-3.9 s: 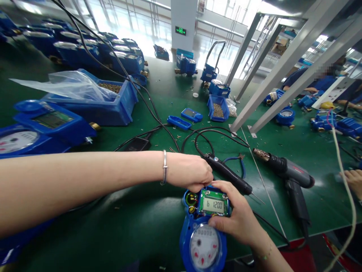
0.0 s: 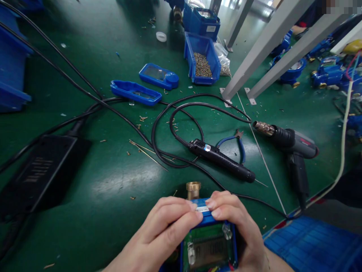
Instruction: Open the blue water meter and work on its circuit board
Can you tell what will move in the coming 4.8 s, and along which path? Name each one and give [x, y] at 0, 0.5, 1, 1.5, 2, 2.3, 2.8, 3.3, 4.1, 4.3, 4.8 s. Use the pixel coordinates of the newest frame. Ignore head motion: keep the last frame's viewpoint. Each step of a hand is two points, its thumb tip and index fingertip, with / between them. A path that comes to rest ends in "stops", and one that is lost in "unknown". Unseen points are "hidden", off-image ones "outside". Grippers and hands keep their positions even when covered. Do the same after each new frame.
blue water meter with exposed circuit board: [205, 249] [206, 250] [205, 262] [202, 263] [197, 260] [192, 267] outside [183, 270] outside outside [198, 264]
right hand: outside/[217, 221] outside/[219, 216] outside/[216, 223] outside/[207, 227] outside/[208, 218] outside/[209, 219] outside/[174, 255] outside/[180, 261] [238, 240]/[224, 211] [224, 245]/[214, 205] [218, 253]/[207, 228]

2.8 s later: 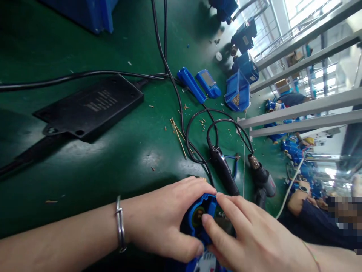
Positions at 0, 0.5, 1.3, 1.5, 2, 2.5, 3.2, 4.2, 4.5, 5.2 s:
blue water meter with exposed circuit board: [209, 238] [210, 232] [213, 236] [217, 236] [223, 229] [234, 222] [222, 229] [244, 222] [238, 216] [232, 240]
left hand: [196, 249]/[221, 204] [200, 256]/[219, 209] [196, 226]/[218, 206] [205, 218]/[224, 201] [208, 246]/[233, 199] unknown
right hand: [218, 236]/[207, 218] [219, 236]/[210, 224] [251, 221]/[242, 200] [236, 224]/[230, 196] [239, 224]/[235, 205] [247, 226]/[240, 211] outside/[241, 193] outside/[250, 203] [241, 264]/[241, 191] outside/[242, 209]

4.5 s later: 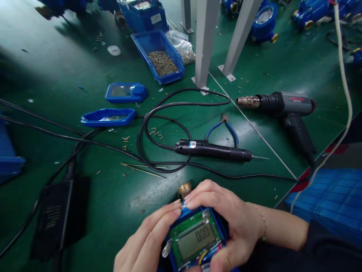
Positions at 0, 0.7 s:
blue water meter with exposed circuit board: [193, 248] outside
right hand: outside/[189, 210] outside/[187, 243]

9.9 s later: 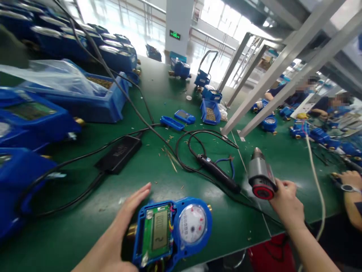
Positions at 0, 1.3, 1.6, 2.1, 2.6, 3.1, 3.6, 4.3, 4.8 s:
blue water meter with exposed circuit board: hidden [159, 232] [156, 231] [157, 236] [148, 247] [139, 242] [138, 243] [147, 229] [149, 221]
gray and black heat gun: [262, 178] [248, 171] stops
right hand: [270, 190]/[272, 182] [159, 252]/[158, 200] [158, 245]/[157, 205] [155, 260]/[159, 206] [155, 262]/[141, 221] [139, 267]/[145, 225] [133, 269]/[140, 231] [143, 236]/[130, 222] [142, 231]/[143, 224]

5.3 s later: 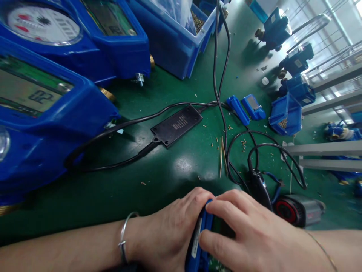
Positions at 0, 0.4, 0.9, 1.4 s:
blue water meter with exposed circuit board: [207, 242] [211, 235] [230, 229] [257, 267]
left hand: outside/[221, 204] outside/[225, 207] outside/[222, 189] [246, 267]/[243, 209]
right hand: [210, 264]/[204, 242] [221, 248]/[210, 239] outside/[233, 193] outside/[268, 233]

